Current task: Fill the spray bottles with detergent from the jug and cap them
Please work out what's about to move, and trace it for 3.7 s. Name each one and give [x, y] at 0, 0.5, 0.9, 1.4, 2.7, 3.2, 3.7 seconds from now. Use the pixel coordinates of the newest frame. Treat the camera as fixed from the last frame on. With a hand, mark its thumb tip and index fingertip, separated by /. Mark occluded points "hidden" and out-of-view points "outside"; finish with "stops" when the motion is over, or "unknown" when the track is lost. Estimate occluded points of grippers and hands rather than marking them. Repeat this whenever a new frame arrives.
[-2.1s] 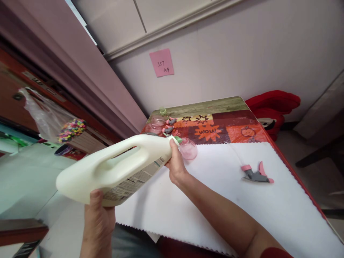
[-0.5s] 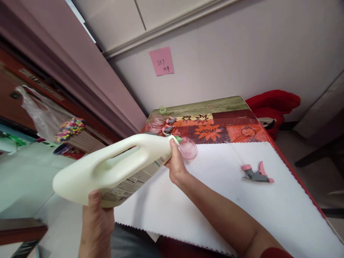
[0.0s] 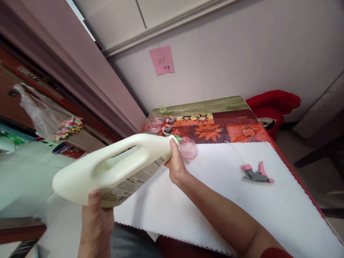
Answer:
left hand: [100, 185]/[98, 170] [101, 185]/[100, 171] [100, 185]/[98, 170] [100, 184]/[101, 171] [101, 184]/[101, 171] [100, 185]/[104, 169] [95, 195]/[117, 167]
right hand: [172, 139]/[164, 140] [172, 139]/[165, 141] [172, 139]/[164, 141] [173, 139]/[165, 141] [173, 139]/[165, 140] [173, 138]/[165, 140] [137, 169]/[148, 138]

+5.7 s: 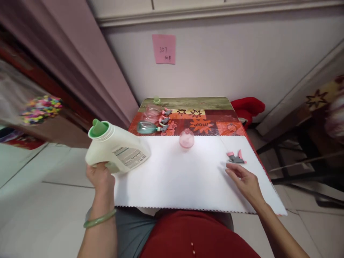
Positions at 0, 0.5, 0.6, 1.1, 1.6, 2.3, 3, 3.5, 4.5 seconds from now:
translucent pink spray bottle body: [187, 139] [187, 139] [187, 139] [187, 138] [185, 152] [186, 166] [180, 161] [180, 163] [182, 164]
pink and gray trigger spray head: [236, 159] [236, 157] [235, 157] [264, 157] [258, 143] [215, 142] [187, 145] [195, 149] [194, 147]
left hand: [107, 156]/[103, 159] [128, 172]/[105, 169] [152, 169]/[141, 160] [195, 146]/[182, 133] [190, 162]/[177, 149] [184, 176]/[179, 161] [170, 159]/[180, 157] [169, 160]/[183, 157] [169, 158]/[185, 159]
right hand: [227, 171]/[227, 167] [237, 162]/[235, 154] [235, 161]/[234, 155] [257, 156]/[256, 154] [247, 145]/[251, 140] [203, 149]/[211, 147] [191, 149]/[195, 147] [193, 157]/[204, 139] [190, 148]/[189, 151]

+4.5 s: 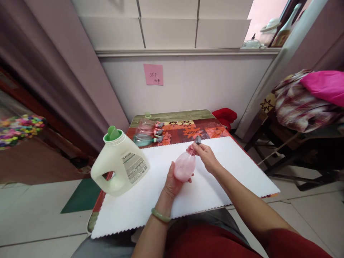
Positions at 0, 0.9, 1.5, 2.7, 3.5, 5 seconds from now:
pink and gray trigger spray head: [196, 143] [194, 140] [194, 140] [201, 142] [203, 141] [198, 142]
left hand: [173, 161]/[187, 161] [170, 160]/[191, 163] [179, 164]/[184, 161] [181, 165]/[178, 157] [190, 173]/[180, 157] [181, 166]/[178, 158]

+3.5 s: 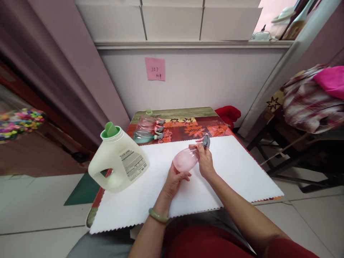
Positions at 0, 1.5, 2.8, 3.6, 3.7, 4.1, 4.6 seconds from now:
translucent pink spray bottle body: [185, 160] [184, 162] [187, 166] [189, 161] [193, 159] [216, 125] [218, 125]
pink and gray trigger spray head: [205, 141] [199, 142] [198, 141] [202, 143] [204, 137] [221, 112] [221, 111]
left hand: [190, 173]/[181, 155] [180, 166]/[178, 157] [177, 164]/[188, 163] [188, 172]/[183, 157] [186, 168]/[183, 157] [185, 163]/[185, 157] [184, 162]/[185, 158]
right hand: [199, 144]/[193, 147] [193, 147]/[189, 148] [193, 146]/[187, 149] [187, 168]/[191, 155] [191, 160]/[195, 151] [211, 126]/[220, 121] [215, 125]/[225, 122]

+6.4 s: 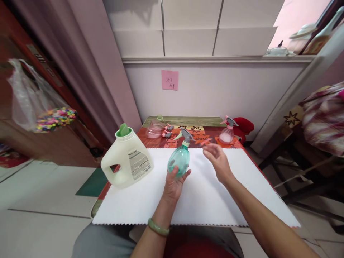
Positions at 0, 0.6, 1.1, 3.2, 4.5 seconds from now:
translucent green spray bottle body: [178, 161] [197, 171] [199, 177] hidden [191, 154]
green and gray trigger spray head: [185, 136] [213, 151] [217, 149] [224, 152] [221, 154]
left hand: [177, 164]/[175, 161] [196, 186]/[194, 179] [181, 167]/[202, 181] unknown
right hand: [205, 149]/[205, 144] [208, 144]/[206, 156] [214, 147]/[210, 160] [228, 158]/[229, 155] [186, 160]/[196, 149]

